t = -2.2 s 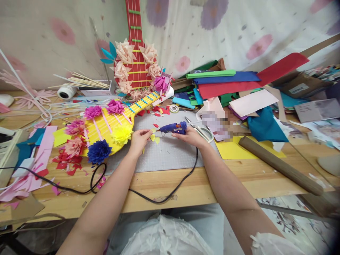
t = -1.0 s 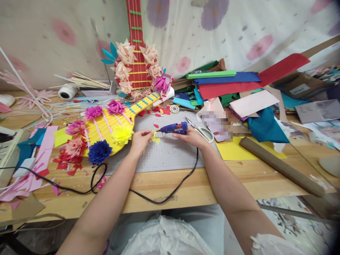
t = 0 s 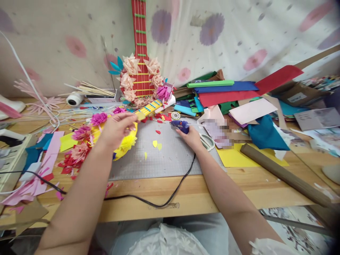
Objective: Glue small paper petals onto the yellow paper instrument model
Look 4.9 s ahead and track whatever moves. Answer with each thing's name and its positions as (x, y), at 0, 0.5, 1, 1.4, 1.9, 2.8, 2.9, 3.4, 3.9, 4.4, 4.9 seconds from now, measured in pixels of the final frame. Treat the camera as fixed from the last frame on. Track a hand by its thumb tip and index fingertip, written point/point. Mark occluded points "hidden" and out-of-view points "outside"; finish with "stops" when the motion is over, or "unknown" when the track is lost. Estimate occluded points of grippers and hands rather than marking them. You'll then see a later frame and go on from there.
left hand: (139, 119)/(138, 118) (125, 123)/(124, 122) (129, 124)/(128, 125) (131, 125)/(131, 125) (134, 124)/(132, 126) (132, 127)/(130, 127) (133, 128)/(130, 127) (135, 129)/(132, 128) (135, 129)/(134, 128) (133, 128)/(136, 126) (137, 123)/(141, 116)

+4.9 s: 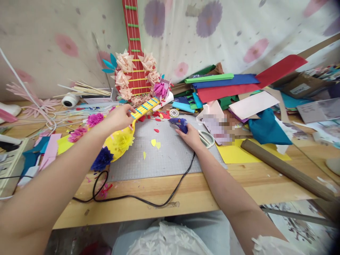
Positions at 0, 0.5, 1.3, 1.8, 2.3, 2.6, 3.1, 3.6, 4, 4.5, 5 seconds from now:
blue hot glue gun: (180, 124) (180, 124) (180, 125) (180, 125) (180, 125) (180, 125) (180, 125) (180, 125) (180, 125) (180, 125) (177, 132)
small yellow paper petal: (158, 145) (158, 145) (158, 145) (158, 145) (158, 146) (159, 145) (162, 139) (160, 140) (162, 137) (155, 135) (154, 136)
left hand: (133, 123)/(137, 115) (159, 142)/(157, 140) (160, 143)/(156, 140) (152, 141)/(153, 139) (149, 137)/(152, 135) (149, 138)/(152, 135) (156, 140)/(156, 135) (160, 139)/(155, 132) (164, 138)/(160, 138) (155, 137)/(155, 137) (153, 136)/(153, 138)
right hand: (176, 130)/(181, 128) (176, 130)/(181, 128) (168, 141)/(168, 139) (162, 143)/(159, 140) (162, 143)/(160, 143) (160, 145)/(159, 143) (163, 138)/(164, 136) (162, 140)/(162, 133) (163, 136)/(166, 134) (178, 131)/(185, 130) (174, 137)/(175, 136)

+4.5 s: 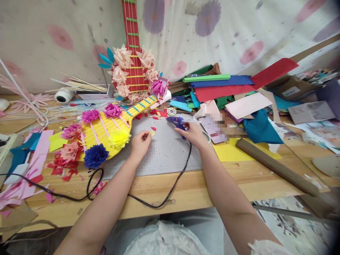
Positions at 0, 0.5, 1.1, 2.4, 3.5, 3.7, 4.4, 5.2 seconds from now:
blue hot glue gun: (177, 123) (174, 131) (171, 132) (174, 127) (177, 123) stops
small yellow paper petal: (152, 133) (151, 134) (151, 134) (153, 135) (149, 128) (147, 127) (148, 126) (132, 123)
left hand: (152, 134)/(152, 135) (150, 134)/(150, 136) (151, 134)/(150, 136) (153, 135)/(153, 137) (150, 129)/(149, 131) (148, 129)/(148, 130) (146, 128)/(147, 127) (125, 122)/(133, 113)
right hand: (175, 129)/(183, 129) (171, 135)/(172, 135) (168, 137)/(171, 139) (171, 131)/(174, 136) (153, 131)/(156, 132) (150, 130)/(152, 126) (149, 124)/(148, 126) (137, 125)/(136, 124)

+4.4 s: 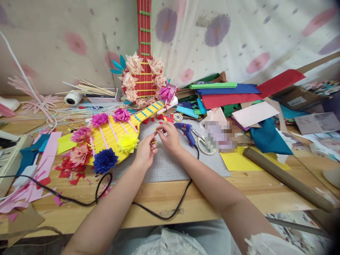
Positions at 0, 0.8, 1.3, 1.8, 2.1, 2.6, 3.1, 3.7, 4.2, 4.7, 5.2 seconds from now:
small yellow paper petal: (157, 132) (142, 128) (140, 129) (140, 130) (144, 129) (139, 128) (139, 128) (138, 127) (139, 127) hidden hidden
left hand: (156, 133)/(156, 132) (133, 126)/(141, 117) (136, 128)/(142, 118) (136, 127)/(142, 117) (137, 127)/(142, 117) (137, 127)/(142, 118) (139, 125)/(141, 118) (137, 130)/(141, 117) stops
right hand: (157, 129)/(156, 131) (145, 129)/(145, 129) (143, 130)/(142, 128) (143, 131)/(143, 129) (146, 129)/(148, 128) (143, 130)/(141, 130) (142, 130)/(140, 129) (140, 131)/(141, 128) (141, 131)/(141, 127) (141, 129)/(139, 124) (143, 129)/(142, 123)

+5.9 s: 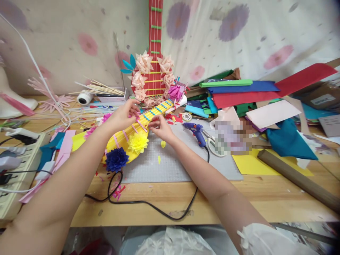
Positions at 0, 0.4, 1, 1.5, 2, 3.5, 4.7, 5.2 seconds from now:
small yellow paper petal: (163, 144) (163, 144) (168, 142) (168, 140) stops
left hand: (135, 118)/(140, 104) (155, 121)/(163, 108) (165, 146)/(165, 137) (167, 142)/(165, 136) (166, 140)/(164, 136) (167, 141)/(166, 129) (169, 138)/(167, 137) (167, 137)/(165, 137)
right hand: (151, 128)/(153, 121) (164, 140)/(163, 133) (170, 141)/(171, 135) (169, 139)/(172, 133) (169, 137)/(173, 133) (174, 134)/(175, 131) (171, 137)/(172, 135) (229, 120)/(227, 120)

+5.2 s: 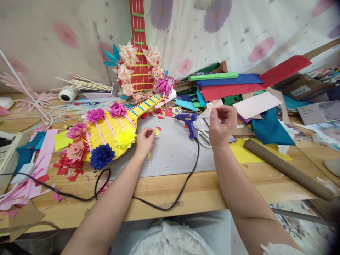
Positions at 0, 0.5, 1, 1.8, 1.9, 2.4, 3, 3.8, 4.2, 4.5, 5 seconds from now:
blue hot glue gun: (188, 120) (190, 123) (191, 118) (178, 131) (178, 131) (178, 130) (178, 130) (186, 122) stops
right hand: (213, 111)/(212, 111) (188, 127)/(196, 122) (184, 126)/(185, 121) (173, 136)/(176, 138) (173, 136)/(176, 137) (173, 136)/(176, 138) (174, 135)/(176, 137) (180, 124)/(184, 128) (181, 126)/(190, 125) (169, 136)/(174, 138) (153, 128)/(155, 130)

